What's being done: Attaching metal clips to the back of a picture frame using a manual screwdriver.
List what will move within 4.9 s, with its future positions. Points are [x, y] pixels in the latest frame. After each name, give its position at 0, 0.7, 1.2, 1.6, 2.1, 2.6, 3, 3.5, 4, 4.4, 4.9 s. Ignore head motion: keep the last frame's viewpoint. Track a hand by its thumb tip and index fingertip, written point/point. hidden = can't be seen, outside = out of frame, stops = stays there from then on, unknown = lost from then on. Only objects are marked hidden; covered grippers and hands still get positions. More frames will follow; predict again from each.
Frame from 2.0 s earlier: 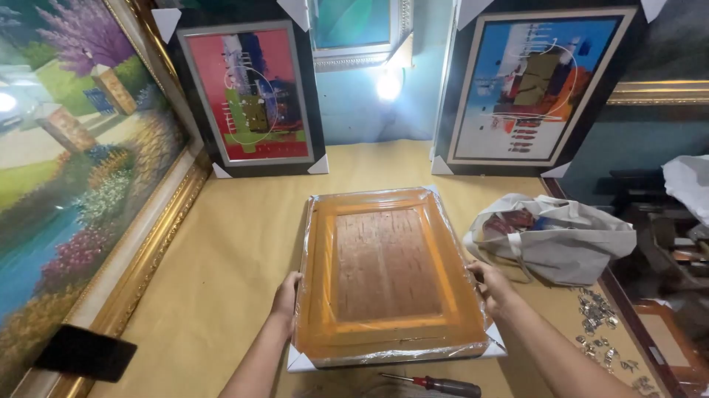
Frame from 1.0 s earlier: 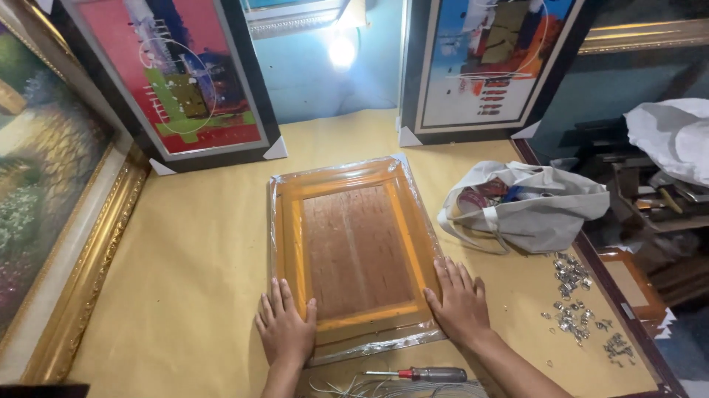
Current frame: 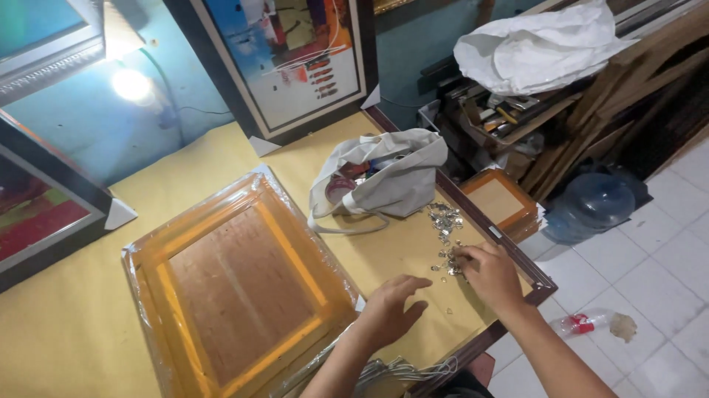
left hand: [422, 305]/[430, 284] [421, 283]/[421, 269] [409, 282]/[409, 270] [405, 277]/[409, 268] [400, 275]/[404, 272] [402, 276]/[404, 275] [396, 276]/[400, 276] [401, 281]/[398, 276] [399, 277]/[397, 275] [399, 275]/[400, 273] [397, 271]/[396, 269]
right hand: [459, 259]/[453, 254] [440, 264]/[444, 271] [438, 270]/[442, 284] [412, 271]/[408, 264] [408, 274]/[405, 261] [407, 276]/[405, 263] [404, 277]/[406, 267] [401, 273]/[399, 281] [401, 279]/[397, 281] [404, 276]/[399, 280] [425, 256]/[432, 264]

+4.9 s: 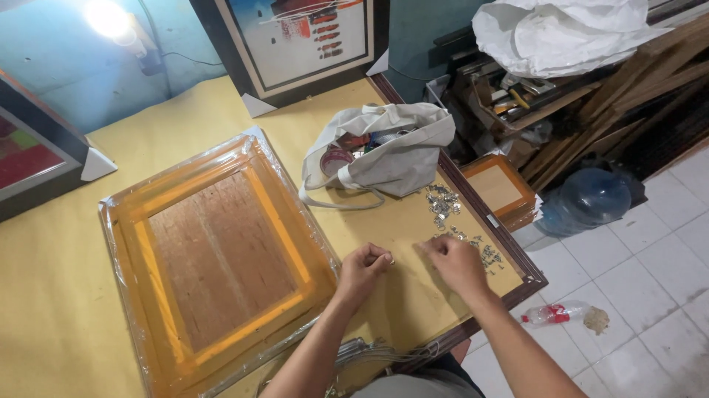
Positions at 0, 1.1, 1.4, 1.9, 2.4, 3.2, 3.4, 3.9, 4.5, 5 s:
small metal hanger clip: hidden hidden [397, 257] [358, 265] [339, 271] [334, 276] [338, 275] [341, 270] [347, 268] hidden
left hand: [389, 257]/[388, 255] [378, 258]/[384, 252] [402, 264]/[401, 259] [354, 269]/[359, 269] [337, 277]/[337, 273] [330, 280]/[332, 277] [340, 282]/[337, 281] [335, 270]/[336, 270] [341, 275]/[341, 271] [329, 275]/[348, 260]
right hand: [420, 245]/[426, 254] [436, 236]/[432, 227] [399, 263]/[395, 255] [361, 264]/[362, 273] [341, 272]/[343, 277] [334, 276]/[339, 285] [341, 273]/[340, 283] [342, 273]/[338, 275] [351, 267]/[351, 264] [392, 268]/[391, 264]

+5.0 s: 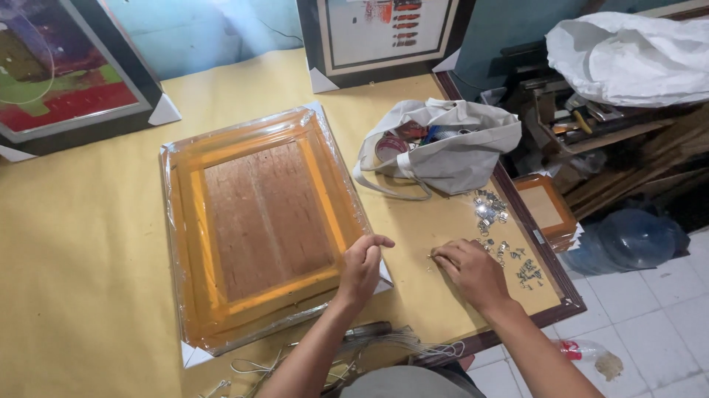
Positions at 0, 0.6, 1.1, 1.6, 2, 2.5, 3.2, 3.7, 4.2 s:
left hand: [373, 252]/[394, 242] [410, 255]/[401, 232] [412, 257]/[404, 235] [411, 253]/[406, 241] [404, 248]/[404, 237] [407, 250]/[406, 245] [416, 258]/[416, 247] [414, 256]/[412, 246] [411, 252]/[410, 243]
right hand: [435, 258]/[434, 255] [431, 267]/[430, 264] [423, 262]/[425, 267] [429, 257]/[423, 249] [419, 259]/[425, 258] [417, 249]/[424, 242] [418, 257]/[418, 246] stops

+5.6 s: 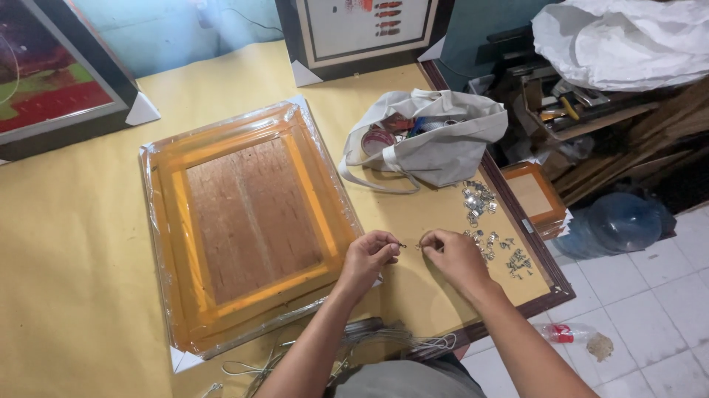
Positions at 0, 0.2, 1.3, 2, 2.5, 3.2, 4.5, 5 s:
right hand: [423, 252]/[420, 245] [419, 249]/[416, 239] [406, 255]/[402, 233] [410, 252]/[406, 241] [419, 249]/[419, 242] [419, 239]/[421, 229] [407, 247]/[398, 238] [403, 251]/[402, 248]

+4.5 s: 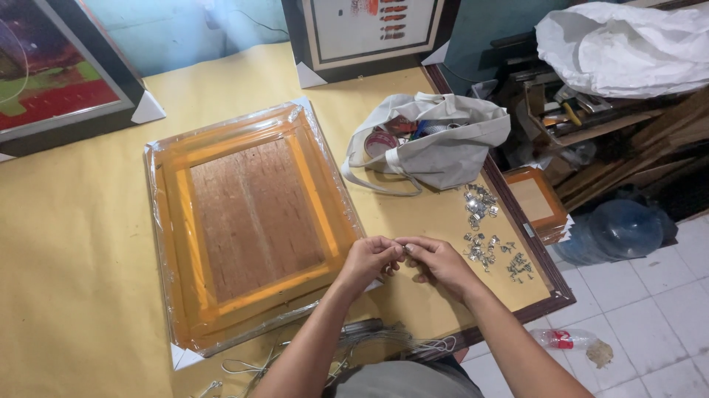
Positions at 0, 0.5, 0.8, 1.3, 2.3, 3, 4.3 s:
small metal hanger clip: [404, 248] [404, 251] [405, 247] [405, 249] [408, 248] [401, 244] [417, 259]
left hand: [400, 251]/[400, 250] [402, 253]/[401, 250] [405, 250]/[400, 247] [411, 258]/[403, 251] [411, 256]/[406, 248] [400, 244]/[400, 243] [415, 264]/[413, 264]
right hand: [407, 249]/[398, 240] [403, 253]/[402, 250] [408, 250]/[406, 255] [409, 250]/[406, 256] [411, 251]/[410, 254] [403, 250]/[402, 250] [502, 263]/[506, 259]

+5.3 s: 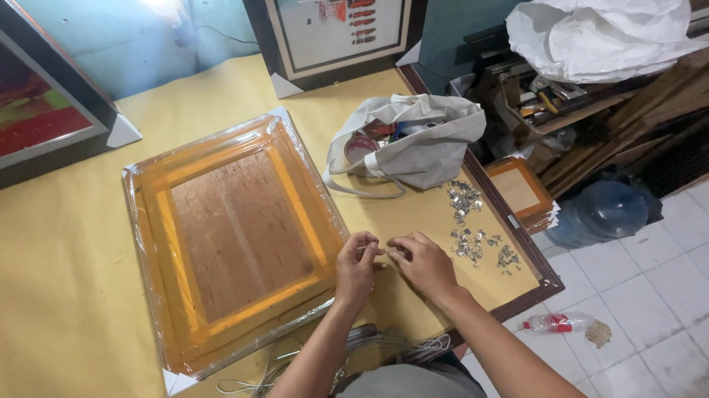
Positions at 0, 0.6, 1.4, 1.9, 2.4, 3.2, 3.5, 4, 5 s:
screwdriver with dark red handle: [354, 334] [354, 334] [354, 334] [354, 334] [340, 339] [318, 348] [323, 303] [351, 270] [334, 229]
small metal hanger clip: [377, 245] [389, 247] [389, 249] [390, 248] [390, 252] [285, 309] [259, 320] [282, 301] [305, 232]
small screw: [389, 248] [397, 241] [392, 245] [393, 246] [393, 252] [286, 309] [260, 320] [284, 301] [307, 232]
left hand: [375, 242]/[376, 239] [387, 251]/[389, 244] [387, 254]/[389, 248] [387, 252]/[389, 248] [390, 258]/[390, 248] [286, 314]/[287, 314] [257, 327]/[259, 320] [279, 310]/[279, 304] [304, 241]/[308, 234]
right hand: [392, 256]/[389, 244] [397, 245]/[398, 237] [388, 254]/[394, 241] [389, 252]/[394, 239] [389, 259]/[392, 246] [312, 348]/[318, 346] [322, 319]/[312, 304] [347, 276]/[346, 274] [346, 242]/[338, 224]

